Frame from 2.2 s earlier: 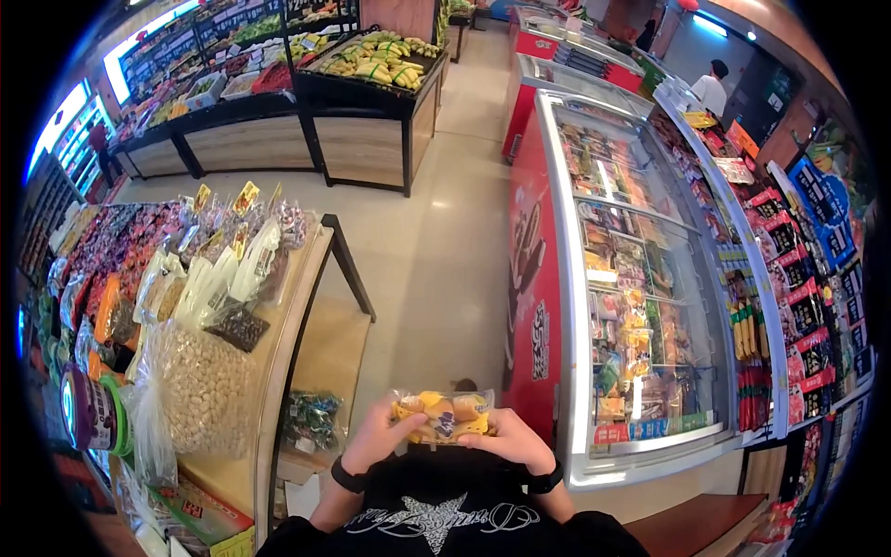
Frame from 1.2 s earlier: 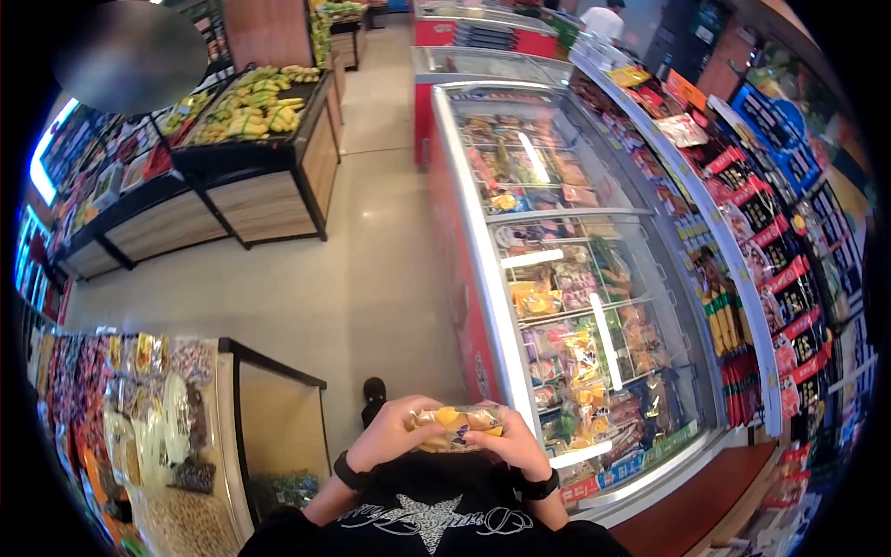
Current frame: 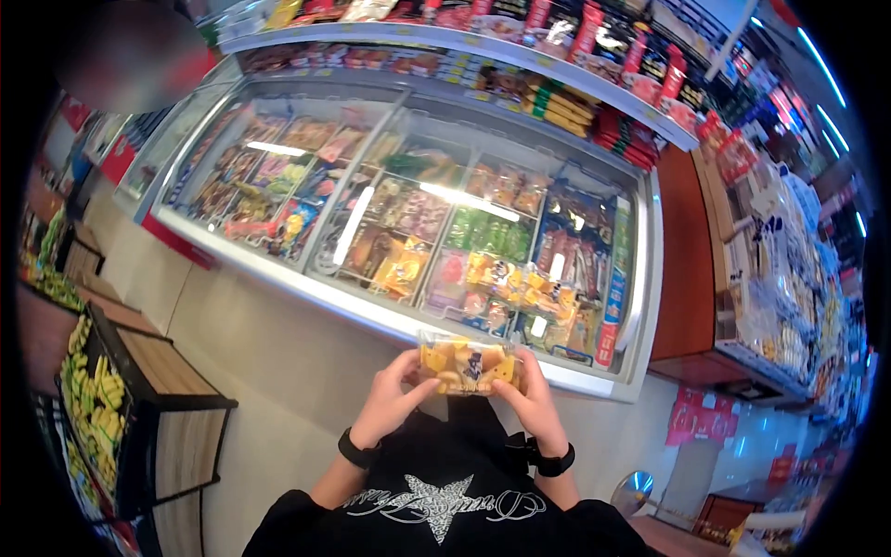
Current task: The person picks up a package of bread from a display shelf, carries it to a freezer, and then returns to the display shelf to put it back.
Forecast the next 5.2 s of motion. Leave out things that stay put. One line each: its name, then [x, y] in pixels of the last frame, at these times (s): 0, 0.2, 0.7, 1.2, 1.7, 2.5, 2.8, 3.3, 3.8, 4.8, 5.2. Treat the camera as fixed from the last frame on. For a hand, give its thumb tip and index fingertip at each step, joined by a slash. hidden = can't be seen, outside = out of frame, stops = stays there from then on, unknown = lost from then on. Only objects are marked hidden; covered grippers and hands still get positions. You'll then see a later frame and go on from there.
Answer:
clear and yellow bread package: [469, 366] [506, 341] [541, 302] [544, 296] [543, 321] [543, 321] [547, 336] [561, 301] [585, 297] [585, 297] hidden
left hand: [439, 385]/[432, 360] [480, 346]/[470, 321] [529, 308]/[522, 285] [535, 301]/[528, 276] [516, 310]/[522, 301] [544, 376]/[541, 368] [531, 359]/[527, 351] [535, 317]/[542, 297] [589, 403]/[593, 390] [713, 453]/[716, 449] [735, 424]/[736, 421]
right hand: [494, 385]/[503, 351] [541, 364]/[551, 332] [575, 316]/[580, 299] [566, 307]/[577, 294] [567, 337]/[573, 329] [584, 435]/[587, 428] [610, 470]/[614, 464] [617, 472]/[620, 465] [632, 480]/[635, 473] [688, 517]/[687, 514] [717, 482]/[718, 481]

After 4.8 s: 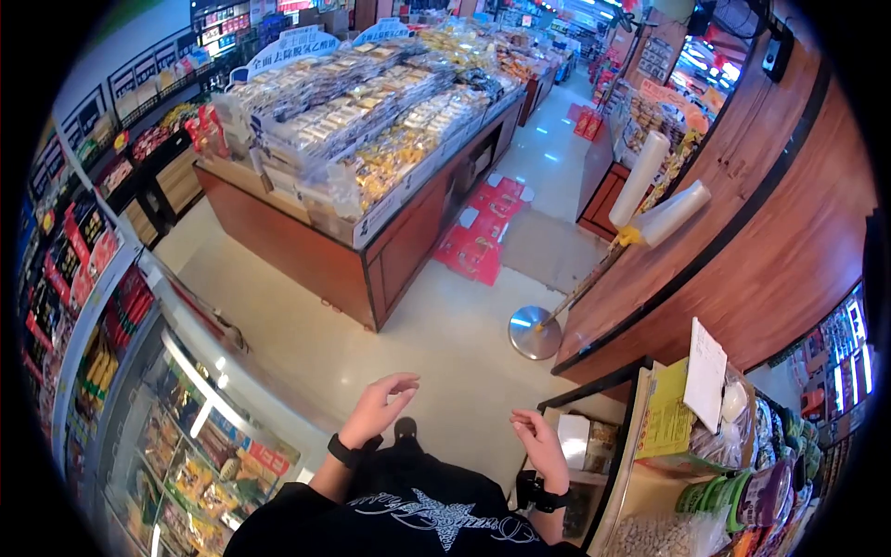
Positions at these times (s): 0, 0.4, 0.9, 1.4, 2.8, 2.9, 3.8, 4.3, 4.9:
clear and yellow bread package: hidden hidden hidden hidden hidden hidden [417, 147] [409, 152] [453, 203]
left hand: [413, 395]/[416, 379] [403, 321]/[406, 310] [428, 268]/[427, 263] [470, 214]/[466, 209] [410, 143]/[406, 142] [410, 142]/[406, 141] [417, 151]/[414, 154] [407, 155]/[405, 160] [453, 208]/[450, 216]
right hand: [516, 425]/[517, 414] [492, 353]/[497, 341] [500, 279]/[500, 271] [539, 237]/[536, 235] [455, 149]/[453, 149] [453, 148]/[451, 147] [431, 146]/[425, 144] [415, 147]/[411, 147] [450, 195]/[439, 205]

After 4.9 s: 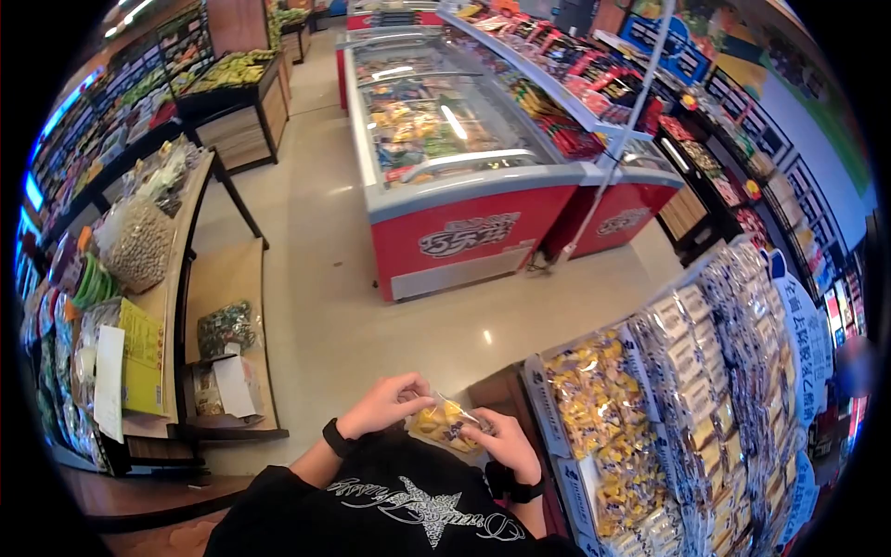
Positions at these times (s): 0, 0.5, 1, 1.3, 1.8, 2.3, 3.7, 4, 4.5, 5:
clear and yellow bread package: [447, 423] [344, 376] [292, 292] [299, 240] [289, 198] [232, 171] [283, 96] [296, 83] [307, 74] [330, 83]
left hand: [430, 402]/[427, 396] [344, 392]/[344, 373] [288, 307]/[285, 300] [297, 257]/[291, 254] [286, 210]/[281, 207] [225, 187]/[226, 194] [276, 106]/[279, 111] [287, 93]/[289, 100] [300, 82]/[307, 85] [322, 88]/[332, 91]
right hand: [463, 432]/[467, 419] [370, 374]/[367, 368] [328, 280]/[326, 294] [332, 232]/[327, 243] [306, 220]/[307, 220] [246, 179]/[247, 183] [289, 108]/[291, 114] [298, 95]/[301, 100] [301, 86]/[310, 88] [321, 93]/[330, 100]

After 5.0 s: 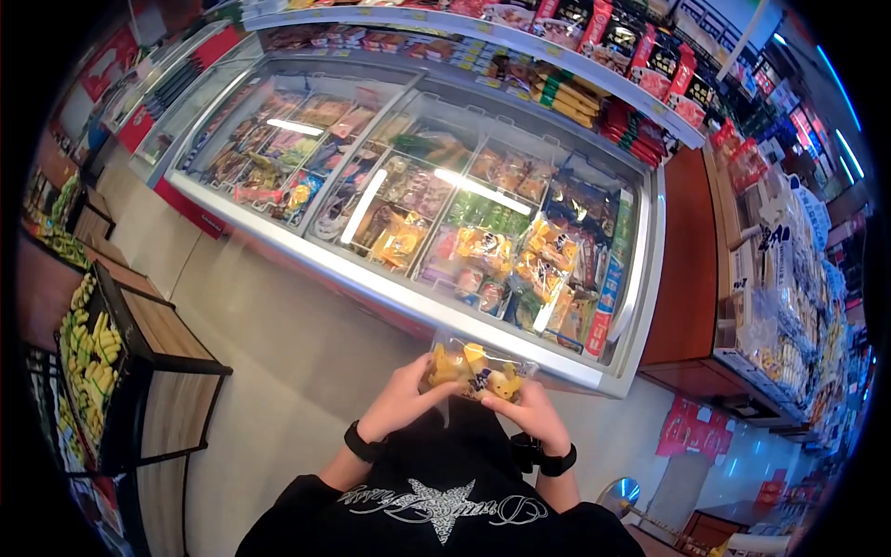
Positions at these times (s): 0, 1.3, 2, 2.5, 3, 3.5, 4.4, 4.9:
clear and yellow bread package: [477, 373] [546, 266] stops
left hand: [456, 387]/[449, 360] [543, 264]/[525, 243] [400, 339]/[385, 310] [272, 475]/[258, 452] [261, 464]/[250, 444] [274, 428]/[261, 411] [269, 388]/[264, 361] [338, 409]/[341, 374]
right hand: [483, 402]/[487, 382] [552, 295]/[556, 286] [455, 308]/[463, 310] [310, 403]/[315, 398] [291, 400]/[294, 393] [304, 357]/[305, 351] [337, 349]/[342, 342] [398, 395]/[403, 388]

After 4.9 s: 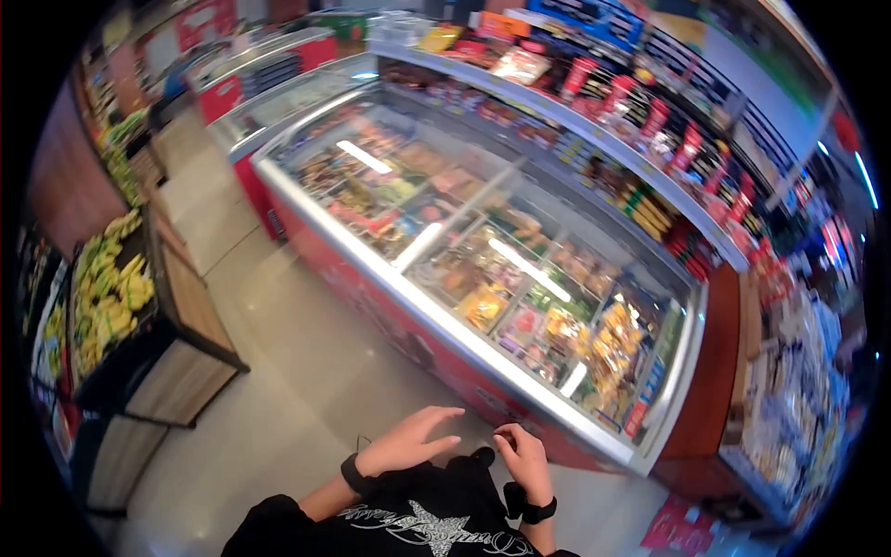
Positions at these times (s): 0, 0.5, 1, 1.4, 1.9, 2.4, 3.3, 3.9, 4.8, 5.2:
left hand: [456, 441]/[461, 411] [596, 497]/[607, 472] outside/[662, 553] outside [720, 554]/[721, 552] [731, 540]/[732, 538] [757, 536]/[757, 534] [782, 494]/[782, 494] [785, 465]/[785, 460] [769, 467]/[766, 462]
right hand: [498, 437]/[501, 433] [606, 508]/[606, 505] outside outside outside outside outside [762, 527]/[761, 528] [780, 477]/[781, 474] [772, 474]/[772, 469]

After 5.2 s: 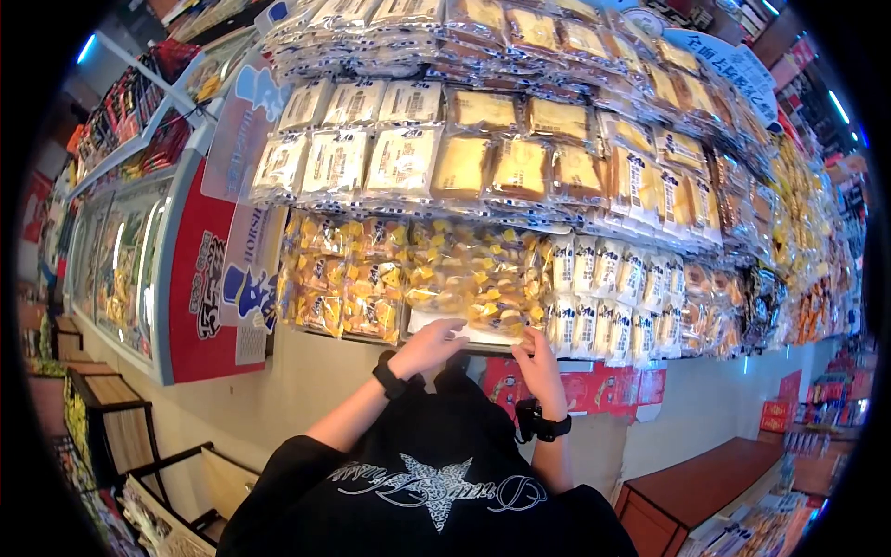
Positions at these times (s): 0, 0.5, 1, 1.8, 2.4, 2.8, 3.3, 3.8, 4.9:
clear and yellow bread package: [498, 311] [492, 316] [384, 353] [194, 488] [147, 468] [127, 444] [109, 455] [113, 481] [80, 418]
left hand: [462, 340]/[461, 323] [469, 328]/[460, 317] [354, 366]/[353, 348] [196, 498]/[194, 485] [155, 482]/[160, 475] [135, 456]/[141, 454] [119, 468]/[122, 463] [120, 492]/[123, 487] [85, 428]/[87, 425]
right hand: [513, 349]/[527, 329] [514, 331]/[522, 317] [419, 343]/[415, 332] [197, 468]/[200, 461] [150, 460]/[154, 456] [131, 437]/[134, 434] [109, 443]/[106, 437] unknown

